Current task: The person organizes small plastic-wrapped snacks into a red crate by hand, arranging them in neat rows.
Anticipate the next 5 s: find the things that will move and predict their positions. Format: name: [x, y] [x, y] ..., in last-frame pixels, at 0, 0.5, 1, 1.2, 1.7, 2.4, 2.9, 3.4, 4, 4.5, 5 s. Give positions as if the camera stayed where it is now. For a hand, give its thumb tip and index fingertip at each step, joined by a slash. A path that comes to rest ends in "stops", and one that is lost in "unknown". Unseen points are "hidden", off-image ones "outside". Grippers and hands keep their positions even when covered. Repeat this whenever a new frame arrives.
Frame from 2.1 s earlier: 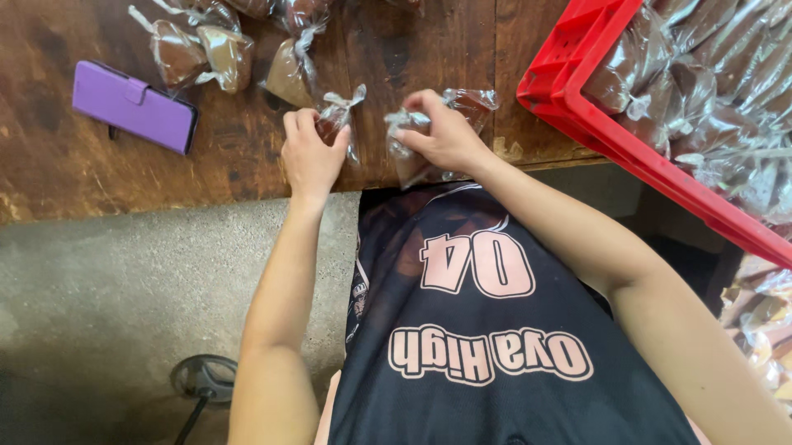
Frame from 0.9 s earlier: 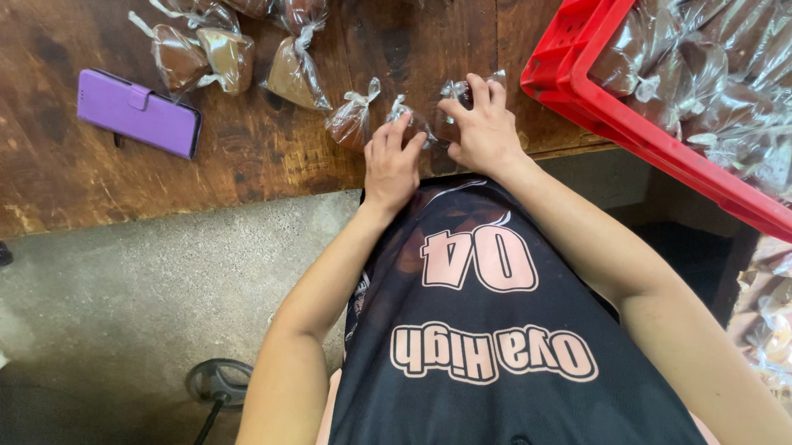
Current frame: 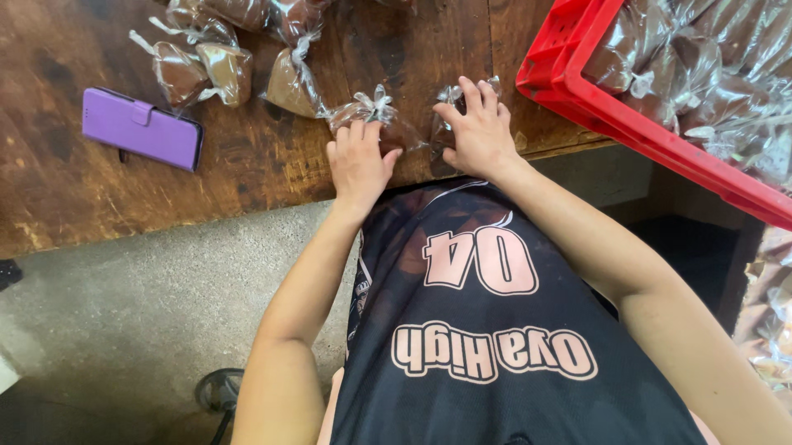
brown wrapped snack: [350, 119] [349, 115] [349, 115] [349, 115] [349, 115] [370, 110] [388, 98] [361, 83] [556, 27] outside outside
brown wrapped snack: [394, 129] [400, 145] [392, 146] [399, 151] [391, 122] [407, 117] [414, 111] [381, 94] [596, 47] outside outside
dark brown wrapped snack bunch: [460, 111] [470, 103] [470, 103] [470, 103] [456, 121] [468, 118] [458, 166] [612, 213] outside outside outside
left hand: [397, 155]/[379, 125] [401, 159]/[399, 148] [411, 152]/[395, 147] [402, 141]/[397, 144] [404, 151]/[397, 122] [404, 157]/[407, 96] [408, 152]/[423, 84] [389, 115]/[376, 68] [587, 99]/[592, 16] outside outside
right hand: [450, 157]/[438, 109] [405, 128]/[412, 118] [405, 123]/[408, 130] [403, 125]/[407, 131] [439, 106]/[438, 76] [458, 150]/[452, 112] [460, 189]/[454, 145] [627, 249]/[630, 193] outside outside outside

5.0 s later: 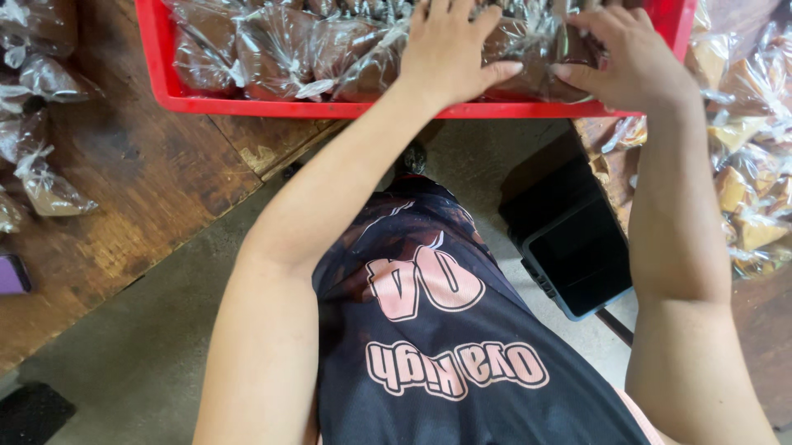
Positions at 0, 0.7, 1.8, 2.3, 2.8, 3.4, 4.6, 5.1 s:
dark brown wrapped snack bunch: hidden hidden hidden hidden outside [3, 163] [264, 184] [309, 218]
left hand: [515, 65]/[499, 1] [121, 71]/[79, 52] outside outside outside outside [248, 204]/[235, 191] [213, 173]/[186, 157]
right hand: [566, 77]/[576, 24] [434, 45]/[437, 15] outside unknown

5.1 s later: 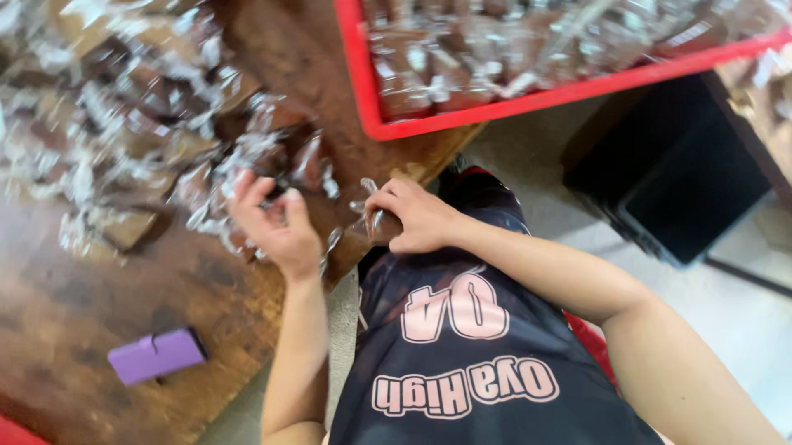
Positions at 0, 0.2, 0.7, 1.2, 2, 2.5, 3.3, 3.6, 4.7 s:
dark brown wrapped snack bunch: [381, 219] [486, 183] outside outside outside outside [778, 8] [759, 10] outside
left hand: [292, 189]/[269, 177] [350, 104]/[330, 80] outside outside [787, 34]/outside [782, 33]/outside outside outside [587, 9]/outside
right hand: [396, 240]/[370, 209] [497, 219]/[487, 173] outside outside outside outside outside outside outside

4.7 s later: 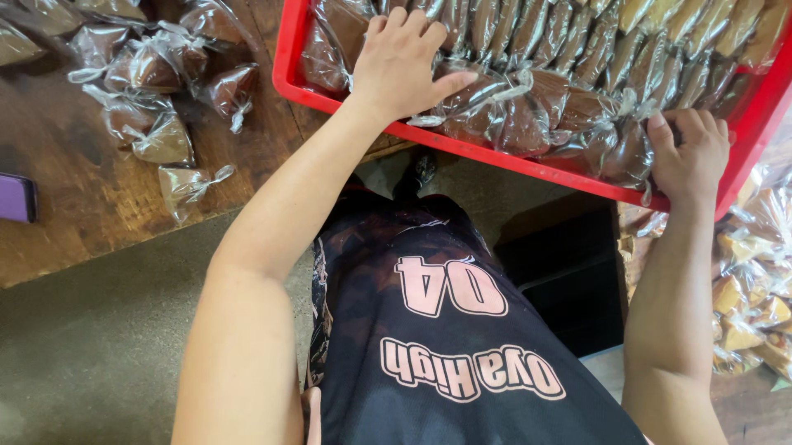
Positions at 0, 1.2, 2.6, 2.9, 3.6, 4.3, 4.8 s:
light tan wrapped snack: [163, 141] [163, 141] [163, 141] [163, 141] [163, 141] [211, 154] [196, 153]
brown wrapped snack: hidden hidden [178, 136] [282, 216] [344, 182] [317, 175] [323, 176]
brown wrapped snack: hidden hidden outside [119, 165] [299, 184] [300, 178] [308, 181]
left hand: [471, 78]/[435, 40] [56, 174]/[37, 165] outside [107, 176]/[82, 148] [297, 216]/[284, 167] [253, 190]/[248, 171] [212, 160]/[203, 152]
right hand: [659, 131]/[663, 130] [431, 82]/[441, 71] [178, 152]/[183, 83] [268, 205]/[278, 175] [362, 196]/[382, 182] [301, 202]/[302, 152] [324, 205]/[301, 158]

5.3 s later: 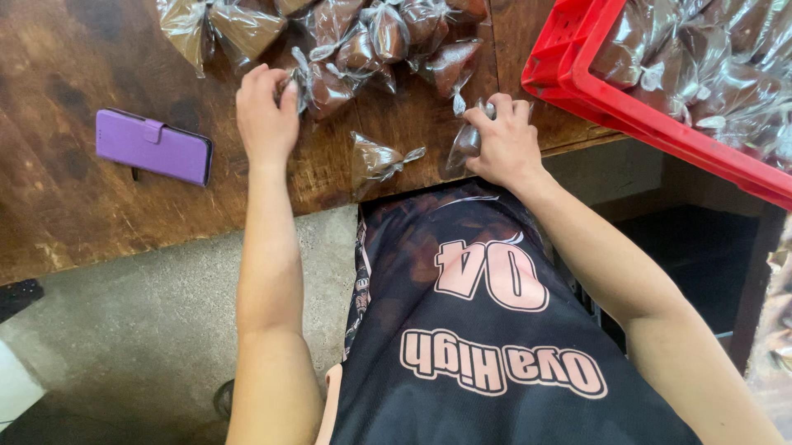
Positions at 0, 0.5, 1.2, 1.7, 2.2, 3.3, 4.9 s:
light tan wrapped snack: [290, 93] [280, 89] [292, 83] outside outside hidden hidden
reddish brown wrapped snack: [327, 90] [326, 88] [319, 83] outside hidden hidden hidden
brown wrapped snack: [480, 133] [482, 135] [491, 163] outside outside hidden hidden
brown wrapped snack: [465, 142] [466, 140] [476, 163] outside outside hidden hidden
left hand: [295, 86]/[284, 73] [339, 124]/[309, 62] [321, 112]/[298, 66] outside outside unknown
right hand: [473, 163]/[466, 118] [469, 165]/[464, 115] [485, 186]/[480, 137] [789, 105]/outside outside unknown

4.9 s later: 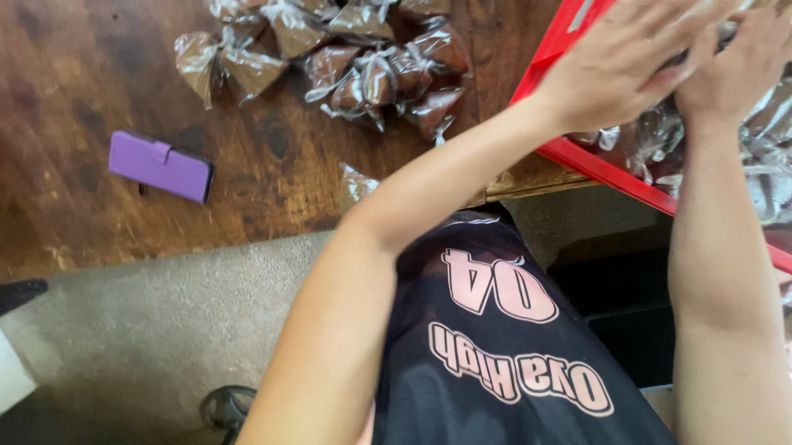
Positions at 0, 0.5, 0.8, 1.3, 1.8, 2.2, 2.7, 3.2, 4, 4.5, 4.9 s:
tan triangular wrapped snack: [356, 187] [356, 187] [356, 187] [356, 187] [356, 187] [376, 197] [369, 194] [381, 196] [425, 180] [420, 191] [420, 191]
dark reddish wrapped snack: [437, 111] [437, 111] [437, 111] [437, 111] [450, 128] [460, 141] [449, 156] [461, 166] [457, 182] [463, 195] [461, 198]
tan triangular wrapped snack: [254, 72] [254, 72] [271, 76] [273, 126] [262, 131] stops
reddish brown wrapped snack: hidden hidden hidden hidden [342, 141] [366, 144] [366, 144] [366, 144] [366, 144] [373, 131] [352, 144]
tan wrapped snack: hidden hidden hidden hidden [451, 78] [471, 80] stops
left hand: [666, 65]/[689, 5] [270, 43]/[240, 22] [309, 71]/[285, 57] [302, 134]/[266, 105] [354, 163]/[323, 124] [378, 211]/[368, 186] [372, 201]/[354, 185] [389, 192]/[375, 190] [432, 179]/[419, 150] [427, 124]/[424, 79] [385, 137]/[372, 107]
right hand: [705, 38]/[737, 10] [725, 47]/[745, 33] unknown

